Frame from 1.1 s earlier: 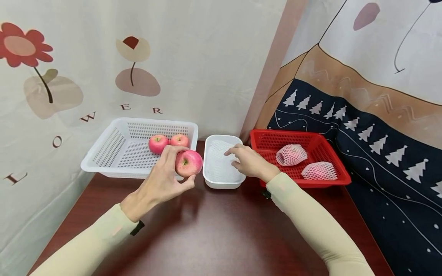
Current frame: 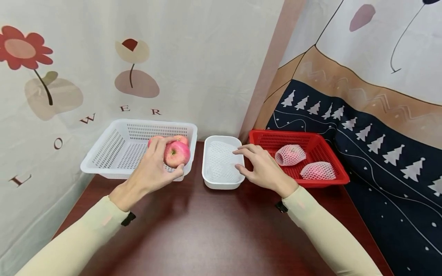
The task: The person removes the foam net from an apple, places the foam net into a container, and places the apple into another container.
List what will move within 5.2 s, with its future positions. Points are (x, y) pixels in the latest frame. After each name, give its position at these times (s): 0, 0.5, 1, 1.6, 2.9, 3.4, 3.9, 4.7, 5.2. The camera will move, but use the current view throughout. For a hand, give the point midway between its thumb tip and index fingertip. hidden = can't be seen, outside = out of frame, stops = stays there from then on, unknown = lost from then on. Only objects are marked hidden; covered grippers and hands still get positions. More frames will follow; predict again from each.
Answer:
red apple: (177, 154) (161, 141) (149, 139) (139, 137) hidden (135, 149) stops
left hand: (172, 153) (155, 142) (143, 137) (131, 135) unknown
right hand: (229, 161) (238, 159) (247, 158) (250, 157) (233, 168) (234, 167) (236, 166) (241, 163) (250, 156)

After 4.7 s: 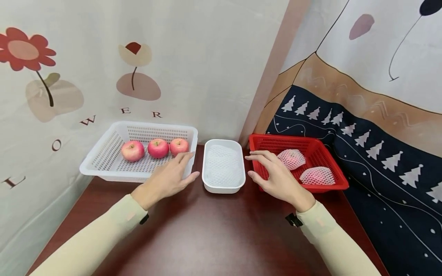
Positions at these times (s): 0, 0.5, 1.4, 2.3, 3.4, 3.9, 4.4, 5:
red apple: (292, 159) (292, 159) (292, 159) (288, 159) (286, 164) (284, 160) (277, 156) (266, 161)
white foam net: (291, 159) (291, 159) (291, 159) (285, 159) (283, 164) (282, 160) (275, 156) (263, 161)
right hand: (242, 167) (251, 160) (278, 148) (282, 159) (281, 166) (276, 162) (269, 158) (259, 162)

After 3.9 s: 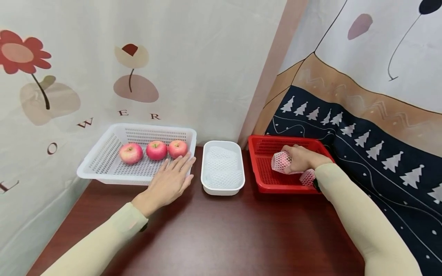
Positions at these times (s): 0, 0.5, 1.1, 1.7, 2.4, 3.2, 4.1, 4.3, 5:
red apple: (283, 162) (276, 158) (265, 163) (259, 168) (248, 171) (237, 175) (232, 181) (230, 183) (224, 185)
white foam net: (281, 162) (274, 158) (262, 163) (256, 168) (245, 172) (234, 176) (231, 183) (230, 184) (227, 185)
left hand: (186, 168) (186, 168) (186, 168) (191, 170) (199, 175) (211, 179) (216, 183) (216, 184) (214, 187)
right hand: (276, 163) (269, 159) (258, 163) (248, 169) (238, 172) (229, 176) (223, 182) (221, 182) (218, 182)

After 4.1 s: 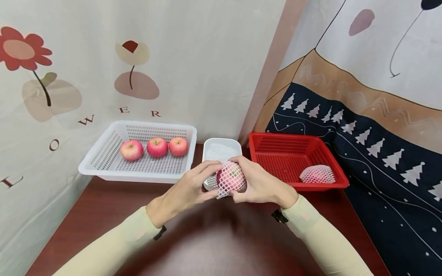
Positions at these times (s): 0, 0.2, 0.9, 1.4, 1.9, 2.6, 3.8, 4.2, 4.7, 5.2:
red apple: (231, 177) (230, 178) (225, 182) (220, 180) (219, 179) (215, 178) (206, 176) stops
white foam net: (230, 179) (229, 179) (227, 181) (226, 180) (226, 180) (224, 178) (231, 164) (234, 150) (223, 138) (219, 145)
left hand: (216, 179) (216, 181) (214, 184) (209, 181) (210, 181) (207, 179) (202, 179) stops
right hand: (223, 179) (221, 179) (218, 179) (222, 179) (225, 180) (228, 177) (240, 161) (239, 146) (230, 134) (219, 147)

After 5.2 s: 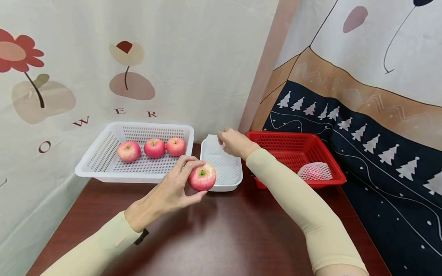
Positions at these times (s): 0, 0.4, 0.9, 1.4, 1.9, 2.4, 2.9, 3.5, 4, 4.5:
red apple: (202, 176) (201, 176) (200, 174) (193, 167) (179, 154) (176, 149) (175, 154) (173, 162) stops
left hand: (198, 179) (198, 179) (195, 176) (189, 166) (177, 153) (174, 151) (171, 157) (166, 165) (168, 158) (168, 155)
right hand: (216, 146) (216, 156) (218, 151) (225, 152) (233, 158) (241, 160) (248, 160) (250, 160) (251, 161) (257, 162)

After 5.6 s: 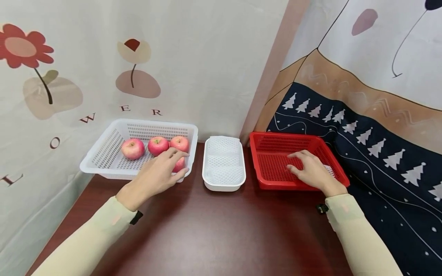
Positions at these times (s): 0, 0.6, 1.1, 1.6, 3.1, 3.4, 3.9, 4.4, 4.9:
apple in white foam net: (328, 171) (314, 174) (312, 174) (312, 175) (286, 158) (277, 158) (262, 167) (248, 174) (241, 178)
left hand: (180, 164) (182, 165) (188, 167) (192, 170) (198, 173) (204, 172) (214, 175) (224, 176) (223, 180)
right hand: (282, 162) (305, 169) (304, 172) (305, 175) (280, 157) (271, 157) (253, 163) (238, 171) (229, 175)

